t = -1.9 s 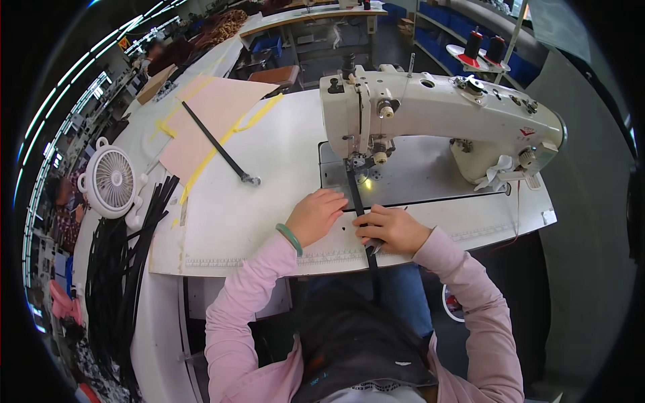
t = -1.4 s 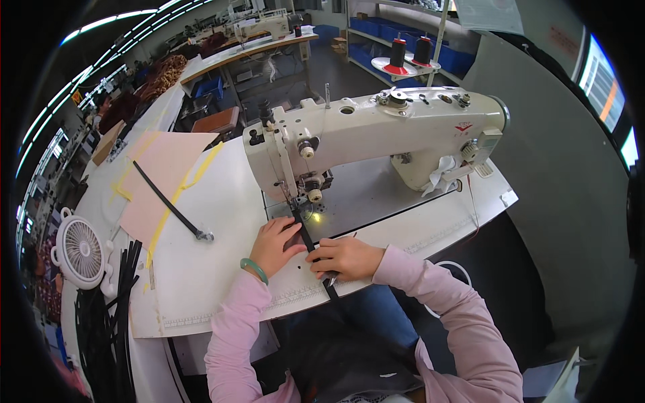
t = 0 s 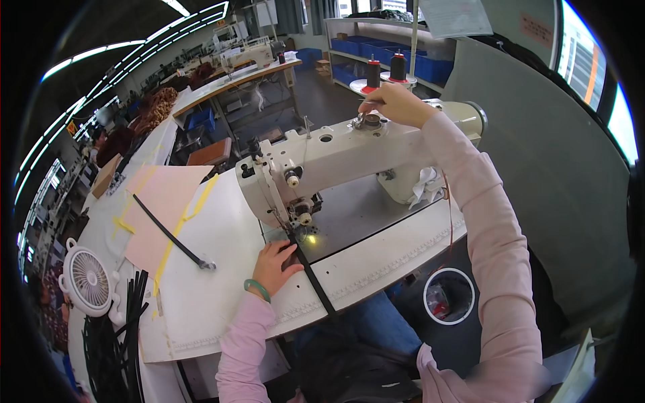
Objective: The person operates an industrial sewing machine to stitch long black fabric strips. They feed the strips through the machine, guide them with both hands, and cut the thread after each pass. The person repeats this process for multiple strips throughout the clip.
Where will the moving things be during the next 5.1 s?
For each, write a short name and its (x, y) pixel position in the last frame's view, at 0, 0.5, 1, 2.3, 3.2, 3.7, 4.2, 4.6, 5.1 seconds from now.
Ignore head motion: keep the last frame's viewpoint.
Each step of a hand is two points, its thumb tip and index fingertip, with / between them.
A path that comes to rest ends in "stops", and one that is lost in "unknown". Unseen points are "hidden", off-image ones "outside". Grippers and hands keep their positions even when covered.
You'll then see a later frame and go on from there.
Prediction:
black strap with metal clasp: (307, 268) (304, 261) (300, 254) (294, 237) (272, 205) (248, 198) (236, 203) (231, 205) (234, 201)
sewing machine handwheel: (481, 120) (481, 120) (481, 120) (481, 120) (484, 111) (475, 112) (487, 114) (489, 111) (494, 109)
right hand: (376, 107)/(366, 110) (374, 107)/(365, 110) (383, 119)/(365, 113) (417, 209)/(405, 202) (489, 106)/(492, 99) (487, 115)/(486, 120) (489, 130)/(483, 130) (492, 113)/(489, 117) (496, 113)/(492, 118)

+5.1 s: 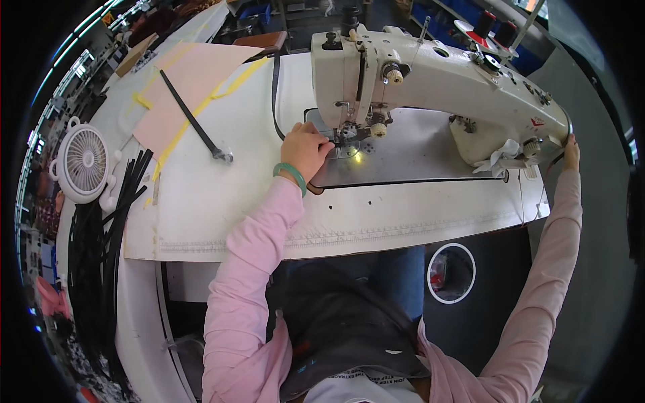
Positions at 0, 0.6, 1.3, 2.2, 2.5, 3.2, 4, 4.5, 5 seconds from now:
black strap with metal clasp: (275, 89) (260, 96) (269, 113) (299, 168) (314, 234) (362, 254) (354, 206) (346, 182) (343, 171)
small metal thread snips: hidden hidden hidden (438, 209) (368, 220) (368, 230) (372, 228) stops
sewing machine handwheel: (567, 127) (552, 119) (562, 126) stops
left hand: (327, 146)/(322, 144) (322, 147)/(318, 147) (342, 186)/(337, 183) (350, 215)/(341, 215) (361, 263)/(356, 258) (361, 289)/(358, 279) (337, 196)/(344, 174) (343, 185)/(339, 162) (343, 185)/(338, 164)
right hand: (567, 131)/(560, 132) (560, 122)/(555, 126) (557, 138)/(550, 135) (430, 201)/(429, 196) (364, 214)/(353, 206) (360, 227)/(355, 221) (362, 225)/(353, 220) (359, 220)/(350, 214) (359, 221)/(350, 215)

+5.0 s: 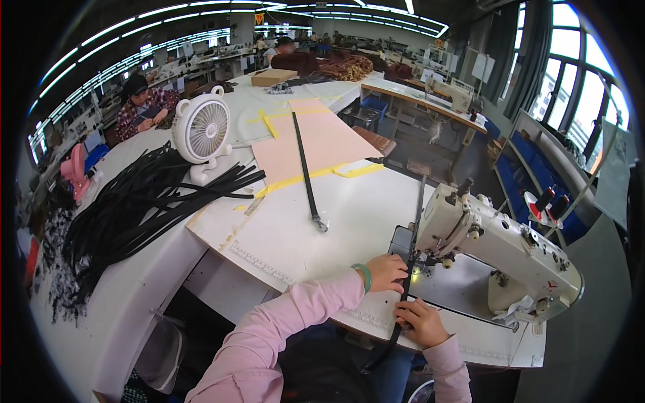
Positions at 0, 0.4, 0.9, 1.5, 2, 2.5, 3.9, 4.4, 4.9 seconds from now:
black strap with metal clasp: (407, 282) (410, 271) (410, 265) (411, 269) (407, 279) (408, 274) (409, 263) (413, 262) (407, 261)
left hand: (400, 293)/(404, 276) (400, 293)/(405, 274) (400, 293)/(405, 274) (400, 294)/(406, 276) (396, 292)/(403, 274) (397, 286)/(402, 277) (401, 277)/(403, 275) (404, 275)/(407, 271) (399, 273)/(402, 271)
right hand: (400, 321)/(398, 314) (401, 323)/(398, 314) (401, 322)/(399, 314) (403, 323)/(399, 314) (400, 323)/(399, 313) (408, 318)/(403, 303) (579, 302)/(574, 300) (590, 288)/(589, 291) (581, 295)/(576, 297)

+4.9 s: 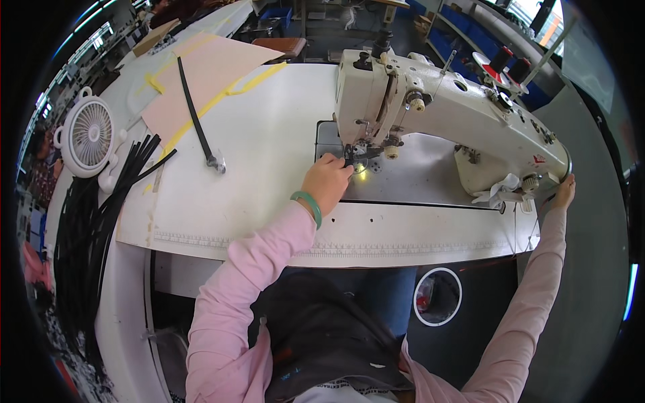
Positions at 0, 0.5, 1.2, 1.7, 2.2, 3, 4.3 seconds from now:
black strap with metal clasp: (349, 159) (349, 157) (349, 157) (351, 156) (351, 157) (349, 154) (322, 91)
black strap with metal clasp: (192, 113) (192, 113) (192, 113) (192, 113) (192, 113) (192, 113) (214, 163)
left hand: (344, 177)/(348, 173) (345, 176)/(350, 167) (344, 174)/(350, 170) (345, 172)/(348, 170) (345, 176)/(345, 176) (344, 174)/(347, 169) (323, 259)/(331, 252)
right hand: (571, 172)/(564, 172) (567, 180)/(561, 179) (571, 176)/(567, 175) (570, 180)/(564, 179) (564, 182)/(559, 181) (566, 184)/(560, 180) (416, 246)/(393, 241)

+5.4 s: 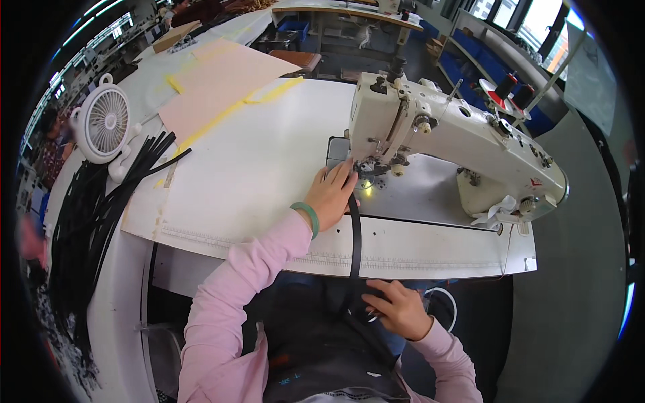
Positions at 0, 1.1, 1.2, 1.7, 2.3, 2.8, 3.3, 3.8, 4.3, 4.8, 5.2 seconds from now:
black strap with metal clasp: (357, 257) (339, 259) (347, 261) (353, 267) (351, 269) (348, 273) (352, 274) (353, 273) (351, 272) (355, 273) (348, 276)
left hand: (354, 200)/(352, 174) (336, 192)/(345, 176) (339, 196)/(349, 181) (343, 195)/(353, 183) (343, 201)/(354, 188) (345, 200)/(353, 186) (343, 197)/(355, 185) (349, 195)/(357, 182) (346, 198)/(355, 184) (346, 198)/(350, 189) (340, 193)/(351, 185)
right hand: (380, 305)/(377, 295) (565, 169)/(564, 172) (565, 168)/(564, 172) (564, 166)/(564, 171) (564, 166)/(562, 171) (563, 195)/(559, 193) (564, 196)/(559, 197) (557, 207)/(552, 206) (568, 188)/(566, 189) (556, 207)/(553, 204) (566, 170)/(566, 169)

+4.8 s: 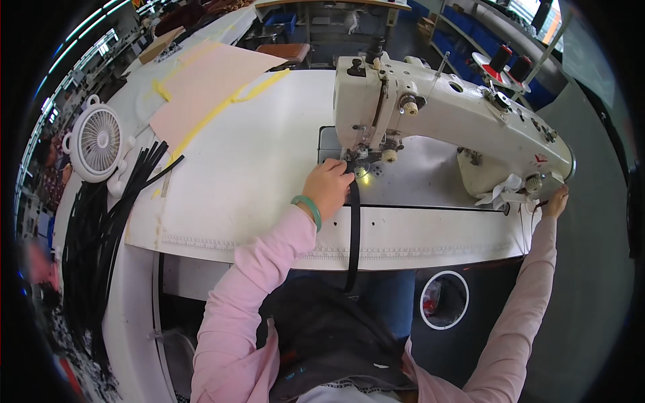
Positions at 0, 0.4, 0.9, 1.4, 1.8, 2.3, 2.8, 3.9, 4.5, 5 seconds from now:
black strap with metal clasp: (353, 266) (344, 270) (346, 270) (350, 267) (351, 268) (349, 268) (348, 268) (356, 259) (356, 227) (352, 218)
small metal thread snips: hidden hidden hidden hidden hidden hidden hidden (368, 255) (373, 254) (384, 239)
sewing machine handwheel: (571, 166) (559, 157) (567, 160) stops
left hand: (337, 189)/(340, 180) (331, 185)/(340, 176) (332, 183)/(338, 176) (336, 185)/(341, 175) (337, 187)/(341, 176) (333, 189)/(335, 182) (335, 185)/(339, 176) (336, 194)/(343, 180) (325, 136)/(323, 123) (332, 105)/(329, 92)
right hand: (556, 178)/(553, 175) (563, 140)/(562, 139) (566, 146)/(564, 148) (568, 153)/(563, 159) (567, 156)/(563, 162) (558, 171)/(549, 166) (564, 166)/(558, 166) (360, 247)/(351, 237) (362, 248)/(352, 233) (369, 235)/(366, 213)

